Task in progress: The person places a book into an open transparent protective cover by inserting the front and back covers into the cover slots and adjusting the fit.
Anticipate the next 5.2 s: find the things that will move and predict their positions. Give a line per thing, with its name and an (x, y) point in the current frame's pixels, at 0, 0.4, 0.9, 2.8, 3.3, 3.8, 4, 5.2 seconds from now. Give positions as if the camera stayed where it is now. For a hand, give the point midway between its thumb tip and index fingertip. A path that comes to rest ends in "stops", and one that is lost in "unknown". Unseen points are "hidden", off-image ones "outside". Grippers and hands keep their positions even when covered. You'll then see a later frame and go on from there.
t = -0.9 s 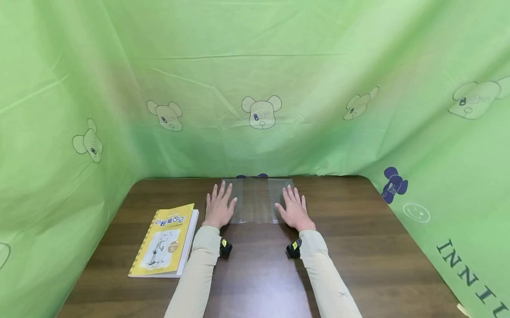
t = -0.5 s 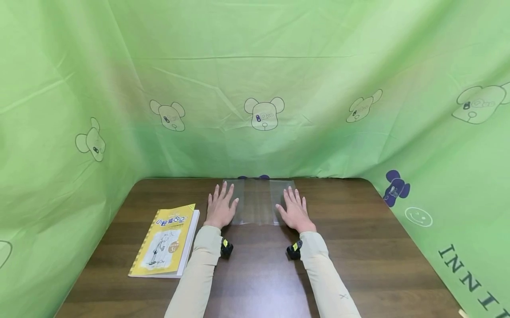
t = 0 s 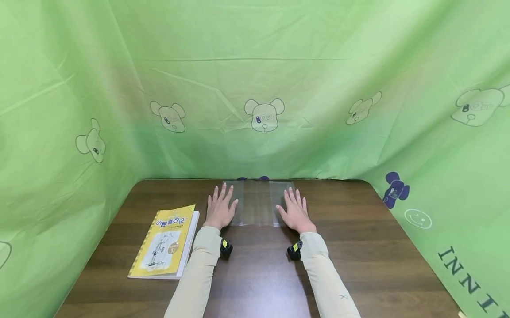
yellow paperback book: (165, 243) (165, 243) (165, 243) (170, 242) (168, 242) (165, 231) (166, 231) (182, 226)
right hand: (287, 199) (287, 199) (285, 200) (187, 251) (187, 249) (187, 240) (186, 241) (206, 232)

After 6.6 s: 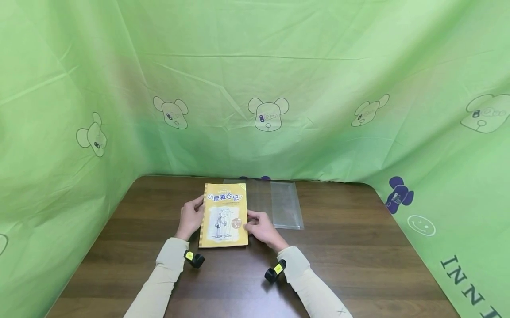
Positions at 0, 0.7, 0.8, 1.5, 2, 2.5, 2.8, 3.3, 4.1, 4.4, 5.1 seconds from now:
yellow paperback book: (224, 215) (244, 211) (246, 210) (264, 208) (275, 207) (279, 205) stops
left hand: (207, 200) (228, 200) (231, 200) (248, 200) (260, 200) (265, 200) (265, 199) (268, 199) stops
right hand: (248, 220) (266, 215) (269, 215) (287, 213) (298, 211) (302, 208) (303, 206) (305, 204) (304, 207) stops

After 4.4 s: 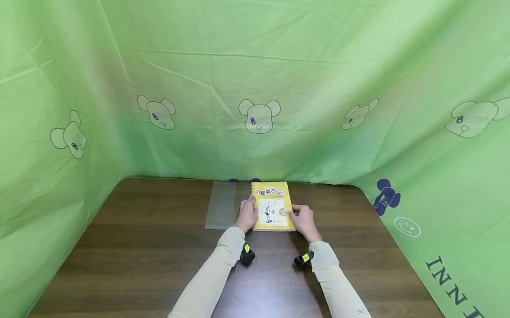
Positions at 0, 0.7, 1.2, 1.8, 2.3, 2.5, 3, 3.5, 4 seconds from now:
left hand: (261, 203) (262, 204) (262, 207) (260, 215) (254, 204) (244, 204) (235, 211) stops
right hand: (295, 210) (294, 211) (293, 213) (293, 214) (290, 202) (285, 196) (265, 189) (247, 200) (242, 206)

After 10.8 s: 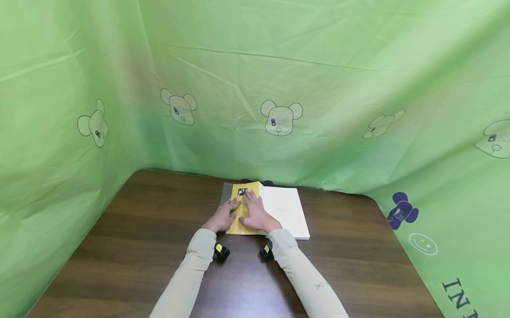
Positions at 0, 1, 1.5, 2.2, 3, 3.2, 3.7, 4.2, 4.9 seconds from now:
right hand: (247, 207) (261, 210) (259, 211) (256, 211) (252, 211) (253, 209) (256, 208) (256, 210) (277, 210)

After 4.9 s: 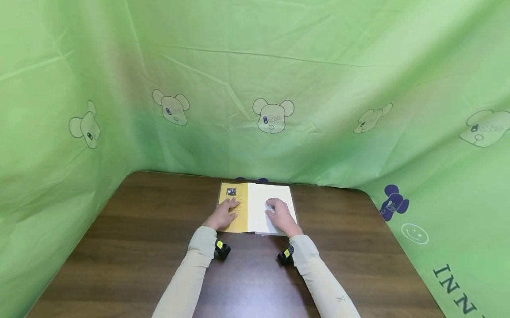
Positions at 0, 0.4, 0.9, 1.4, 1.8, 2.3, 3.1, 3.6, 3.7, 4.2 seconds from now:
yellow paperback book: (257, 208) (257, 208) (257, 208) (257, 208) (258, 207) (259, 206) (254, 203) (251, 201) stops
left hand: (243, 210) (242, 210) (242, 210) (243, 209) (242, 209) (242, 210) (241, 204) (237, 184) stops
right hand: (272, 207) (287, 208) (294, 211) (295, 211) (299, 201) (282, 192) (268, 193) stops

